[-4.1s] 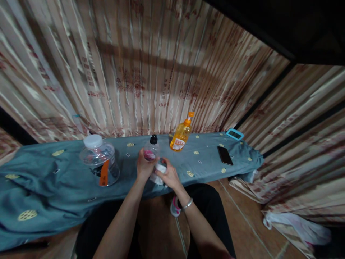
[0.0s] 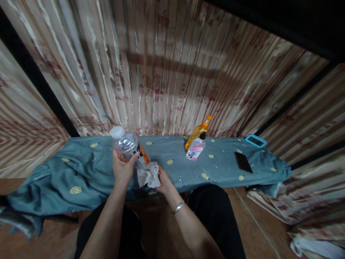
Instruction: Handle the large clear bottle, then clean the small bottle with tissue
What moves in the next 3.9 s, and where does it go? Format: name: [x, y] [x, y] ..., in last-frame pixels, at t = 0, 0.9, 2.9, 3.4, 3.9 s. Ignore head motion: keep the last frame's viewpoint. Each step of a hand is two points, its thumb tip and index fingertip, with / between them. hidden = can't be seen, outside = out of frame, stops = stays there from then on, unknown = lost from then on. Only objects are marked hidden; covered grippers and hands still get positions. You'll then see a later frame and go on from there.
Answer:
white tissue: [148, 175] [164, 161] [177, 167] [167, 159] [165, 164]
right hand: [148, 162]/[147, 161] [156, 170]/[156, 162] [166, 175]/[166, 168] [164, 157]/[166, 150] [148, 173]/[154, 162]

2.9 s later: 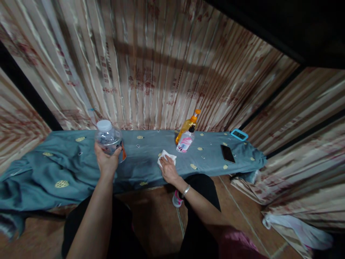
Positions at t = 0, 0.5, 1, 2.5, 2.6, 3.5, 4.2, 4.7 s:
white tissue: [167, 158] [157, 151] [155, 156] [158, 159] stops
black smartphone: [228, 153] [228, 153] [228, 153] hidden [222, 163] [156, 136] [156, 141] [156, 141]
right hand: [157, 167]/[157, 161] [154, 150]/[156, 143] [139, 166]/[144, 155] unknown

